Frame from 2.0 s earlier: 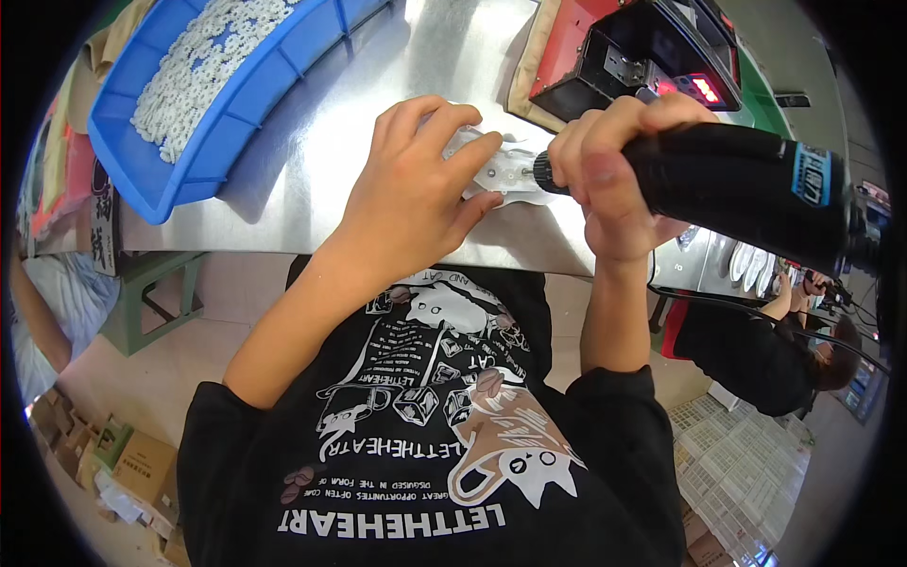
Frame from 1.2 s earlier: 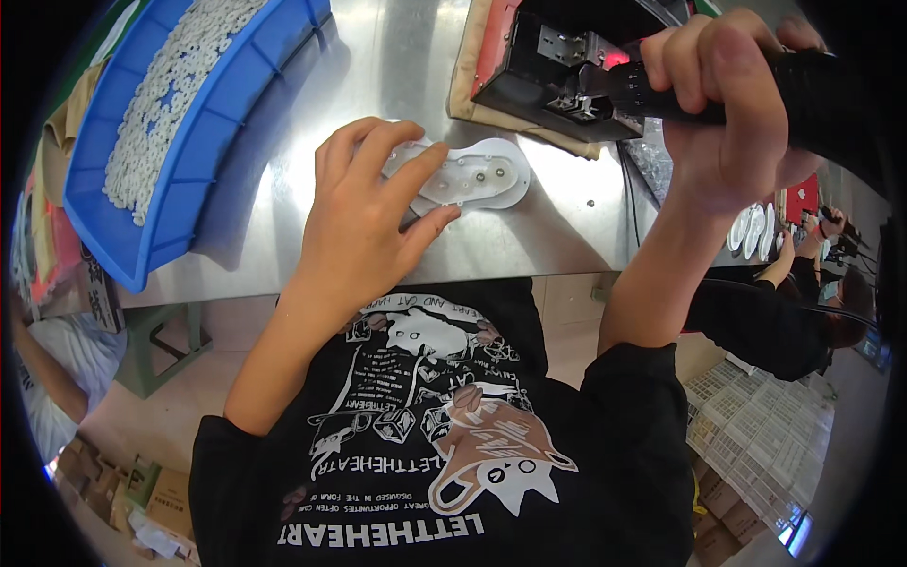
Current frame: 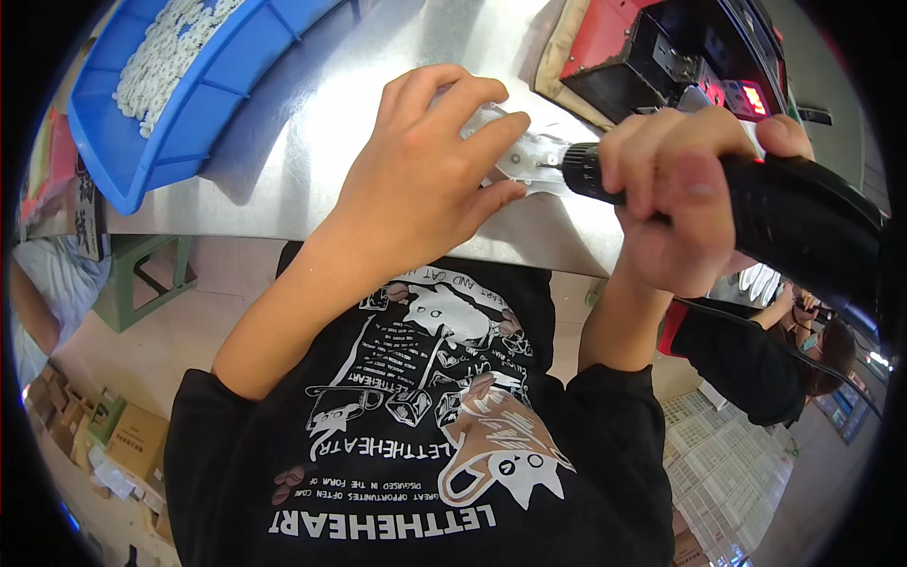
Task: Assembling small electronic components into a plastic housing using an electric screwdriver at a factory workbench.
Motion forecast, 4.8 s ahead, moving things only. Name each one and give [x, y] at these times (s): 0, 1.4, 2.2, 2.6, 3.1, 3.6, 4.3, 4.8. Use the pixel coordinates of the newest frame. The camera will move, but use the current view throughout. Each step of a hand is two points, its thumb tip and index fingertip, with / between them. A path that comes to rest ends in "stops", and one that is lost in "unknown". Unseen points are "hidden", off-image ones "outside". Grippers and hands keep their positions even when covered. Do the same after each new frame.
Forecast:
black electric screwdriver: [744, 201] [825, 161] [833, 188] [827, 178] [761, 174] [711, 135] [763, 275] [706, 313]
white curved plastic housing: [510, 153] [568, 155] [564, 158] [572, 153] [550, 160] [511, 154] [483, 98] hidden
left hand: [504, 185]/[525, 123] [492, 186]/[492, 112] [497, 185]/[480, 111] [495, 184]/[477, 106] [505, 184]/[487, 113] [502, 183]/[482, 116] [419, 160]/[367, 125] outside

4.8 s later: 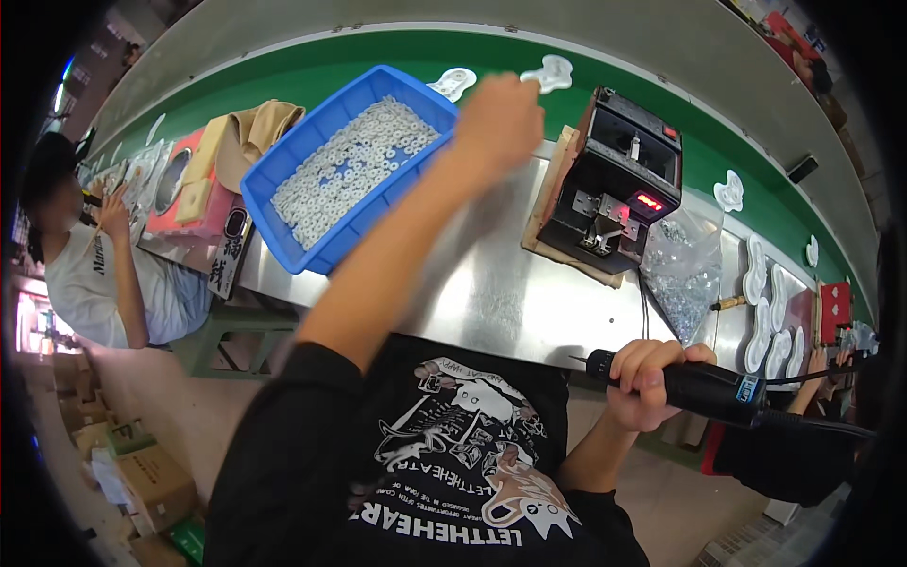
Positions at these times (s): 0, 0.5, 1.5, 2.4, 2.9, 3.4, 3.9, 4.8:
black electric screwdriver: [687, 386] [680, 384] [694, 376] [686, 340] [685, 337] [687, 355] stops
white curved plastic housing: [548, 75] [529, 57] stops
left hand: [543, 103]/[533, 82] [413, 79]/[398, 66] [449, 204]/[444, 191] [320, 180]/[325, 164] [320, 171]/[314, 167] [318, 169]/[315, 163] [311, 176]/[318, 162] [347, 47]/[335, 51]
right hand: [651, 373]/[695, 342] [643, 369]/[684, 349] [683, 359]/[715, 368] [639, 341]/[655, 342] [635, 347]/[649, 346] [752, 361]/[763, 355] [736, 346]/[748, 346] [738, 349]/[753, 349]

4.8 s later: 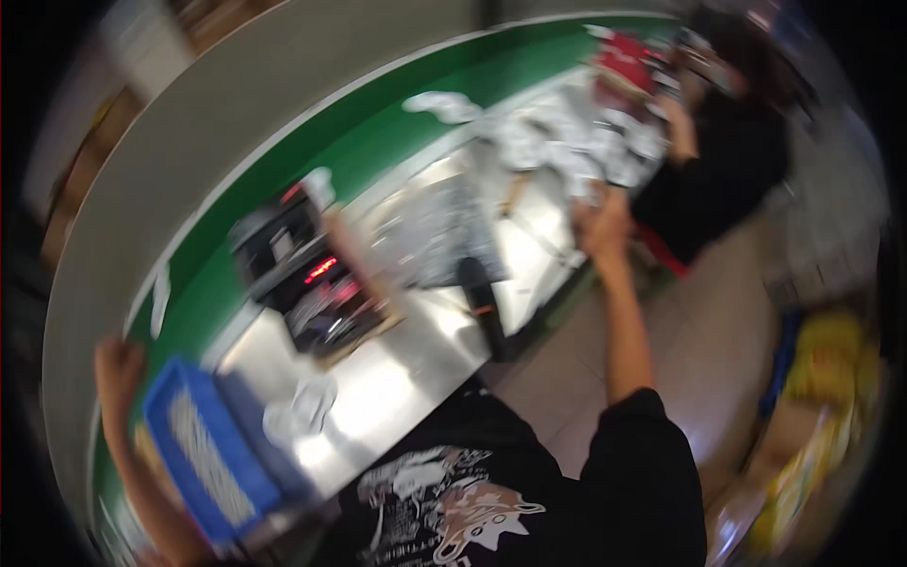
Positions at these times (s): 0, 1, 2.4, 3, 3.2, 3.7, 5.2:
white curved plastic housing: [302, 411] [302, 411] [302, 411] [307, 399] [307, 401] hidden [325, 414]
left hand: [135, 351]/[132, 362] [259, 241]/[256, 226] [262, 433]/[264, 406] [316, 402]/[312, 401] [320, 397]/[317, 399] [322, 402]/[303, 388] [339, 429]/[322, 412]
right hand: [580, 201]/[593, 183] [580, 195]/[586, 176] [500, 344]/[533, 305] [357, 405]/[328, 384] [305, 402]/[284, 389] [211, 429]/[212, 427] [466, 356]/[489, 342]

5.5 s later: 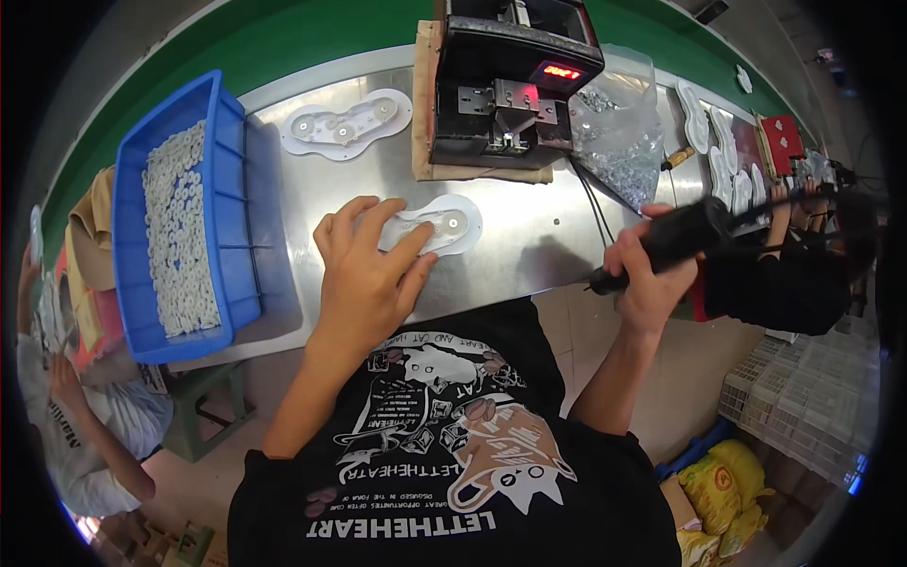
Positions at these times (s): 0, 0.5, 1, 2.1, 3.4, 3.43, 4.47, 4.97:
black electric screwdriver: [659, 247] [628, 61] [542, 162] [521, 176] [501, 182] [498, 185] [683, 78] [649, 81]
left hand: [424, 263]/[425, 233] [429, 259]/[417, 230] [430, 260]/[421, 239] [432, 257]/[413, 213] [432, 258]/[411, 209] [432, 258]/[411, 208] [408, 266]/[389, 226] [408, 266]/[388, 226]
right hand: [623, 238]/[648, 205] [599, 23]/outside [495, 161]/[503, 77] [409, 218]/[394, 155] [464, 179]/[469, 85] [461, 181]/[468, 87] [636, 6]/outside [633, 8]/outside

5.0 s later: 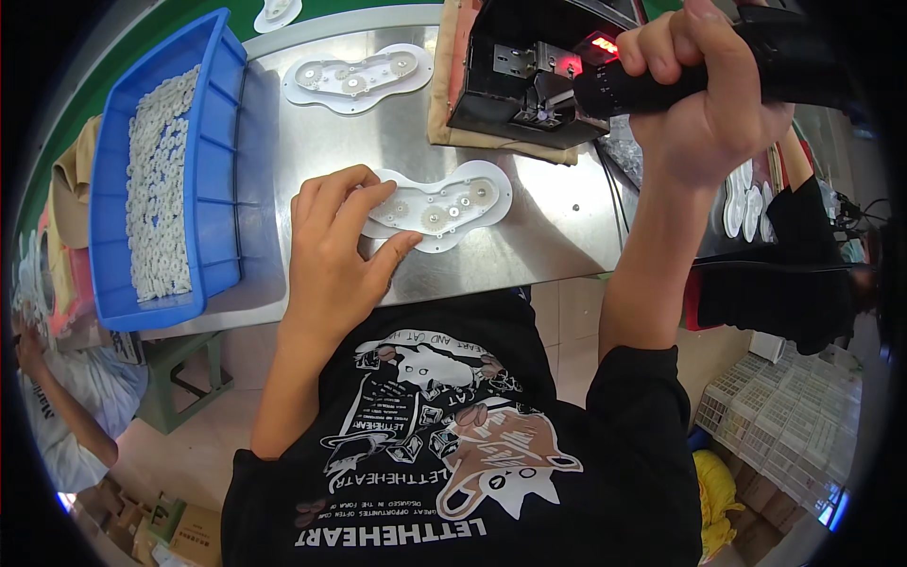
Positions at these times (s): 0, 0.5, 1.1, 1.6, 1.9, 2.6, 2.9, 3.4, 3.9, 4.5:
black electric screwdriver: [723, 71] [752, 4] [802, 160] [779, 80] [742, 49] [555, 96] [537, 98] [524, 163] [809, 212] [749, 79]
white curved plastic housing: [437, 207] [434, 210] [437, 208] [437, 208] [437, 208] [422, 225] [415, 224] [404, 238] [336, 28] outside
white curved plastic housing: [357, 77] [357, 77] [357, 77] [357, 77] [357, 77] [357, 77] [357, 77] [357, 77] [357, 77] [372, 122]
white curved plastic housing: [278, 13] [278, 13] outside outside [376, 32] [369, 41] stops
left hand: [409, 238]/[391, 191] [411, 242]/[397, 185] [271, 13]/outside [337, 11]/outside [347, 37]/[376, 11] [412, 229]/[388, 191] [412, 225]/[389, 188] [421, 235]/[401, 192] [343, 65]/[304, 61] [382, 146]/[365, 106]

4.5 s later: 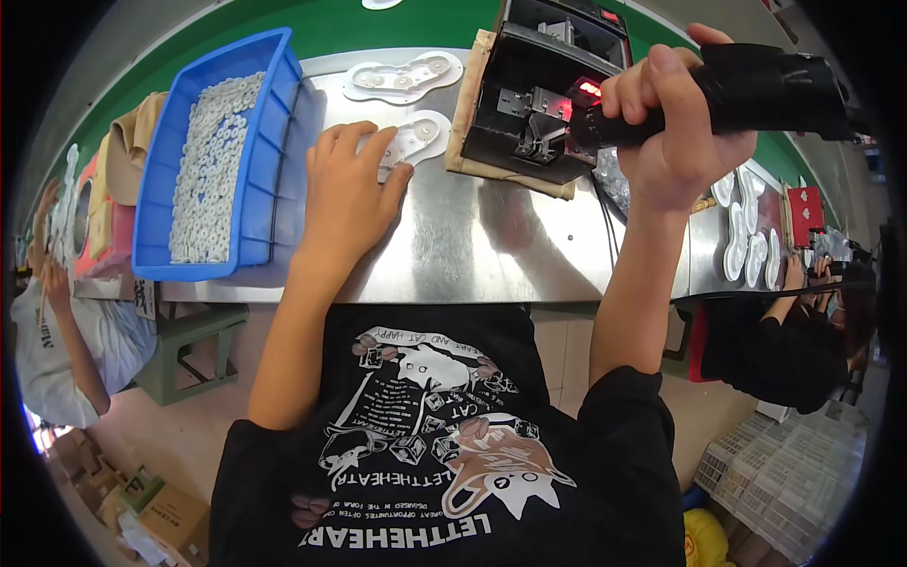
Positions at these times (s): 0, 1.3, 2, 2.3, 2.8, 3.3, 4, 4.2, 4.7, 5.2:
black electric screwdriver: [701, 99] [679, 104] [673, 125] [665, 133] [665, 134] [671, 137] [671, 137] [686, 139] [713, 140] [702, 136]
white curved plastic housing: [397, 146] [381, 164] [396, 169] [399, 173] [393, 174] [395, 169] [389, 173] [379, 178] [382, 165] [382, 165]
left hand: [404, 169]/[393, 133] [233, 159]/[239, 148] [392, 169]/[392, 164] [397, 176]/[397, 172] [376, 174]/[370, 167] [362, 171]/[350, 168] [348, 177]/[343, 179] [342, 185]/[339, 183] [213, 162]/[218, 150] [239, 151]/[240, 142]
right hand: [664, 56]/[683, 16] [639, 59]/[658, 26] [714, 92]/[698, 123] [713, 99]/[701, 132] [712, 103]/[697, 134] [720, 108]/[707, 137] [696, 105]/[711, 68] [694, 108]/[715, 69] [705, 106]/[730, 61] [740, 120]/[737, 99]

